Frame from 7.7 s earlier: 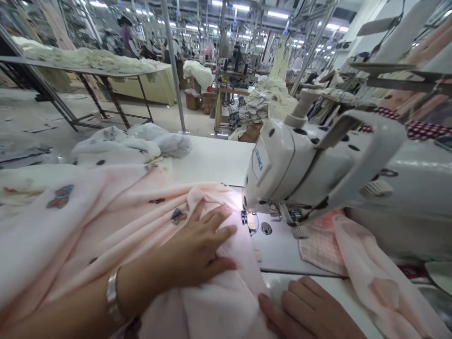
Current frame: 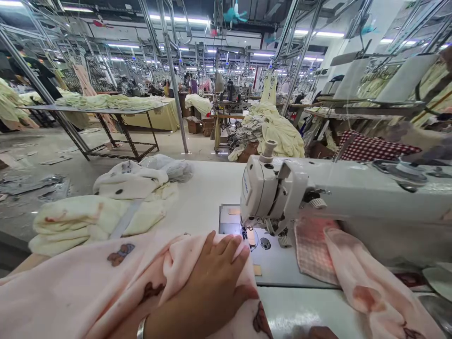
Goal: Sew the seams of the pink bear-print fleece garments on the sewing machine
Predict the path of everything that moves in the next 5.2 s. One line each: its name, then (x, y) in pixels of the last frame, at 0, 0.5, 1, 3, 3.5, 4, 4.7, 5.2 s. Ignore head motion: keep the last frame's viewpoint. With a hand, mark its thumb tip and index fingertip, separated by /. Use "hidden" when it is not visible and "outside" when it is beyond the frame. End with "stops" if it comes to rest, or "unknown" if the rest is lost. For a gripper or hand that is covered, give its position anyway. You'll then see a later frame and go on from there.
pink bear-print fleece garment: (145, 282) (157, 272) (149, 278) hidden hidden (92, 318) (114, 303) (134, 278)
left hand: (255, 290)/(248, 250) (247, 260)/(245, 252) (255, 325)/(256, 289) unknown

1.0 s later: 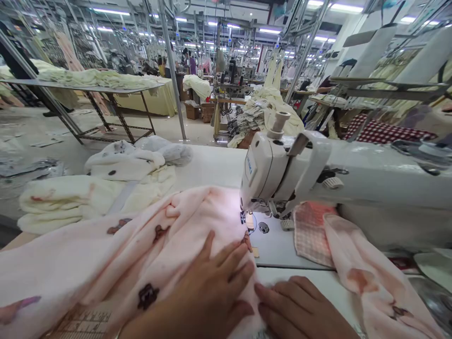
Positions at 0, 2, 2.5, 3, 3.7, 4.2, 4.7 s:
pink bear-print fleece garment: (145, 259) hidden hidden (86, 296) (109, 282) (129, 258) (132, 253)

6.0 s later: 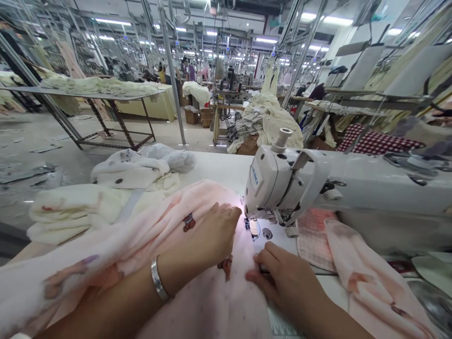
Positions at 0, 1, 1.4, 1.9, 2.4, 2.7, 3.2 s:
pink bear-print fleece garment: (145, 250) (157, 229) (157, 230) (159, 231) (161, 224) stops
left hand: (231, 226)/(237, 223) (229, 253)/(235, 259) (234, 267)/(235, 274) (240, 263)/(245, 256) (241, 234)/(243, 227) (242, 236)/(245, 228) (245, 241)/(243, 248)
right hand: (252, 271)/(259, 268) (243, 308)/(239, 269) (256, 266)/(248, 267) (254, 271)/(253, 278) (251, 250)/(250, 248) (252, 253)/(253, 251) (268, 224)/(261, 236)

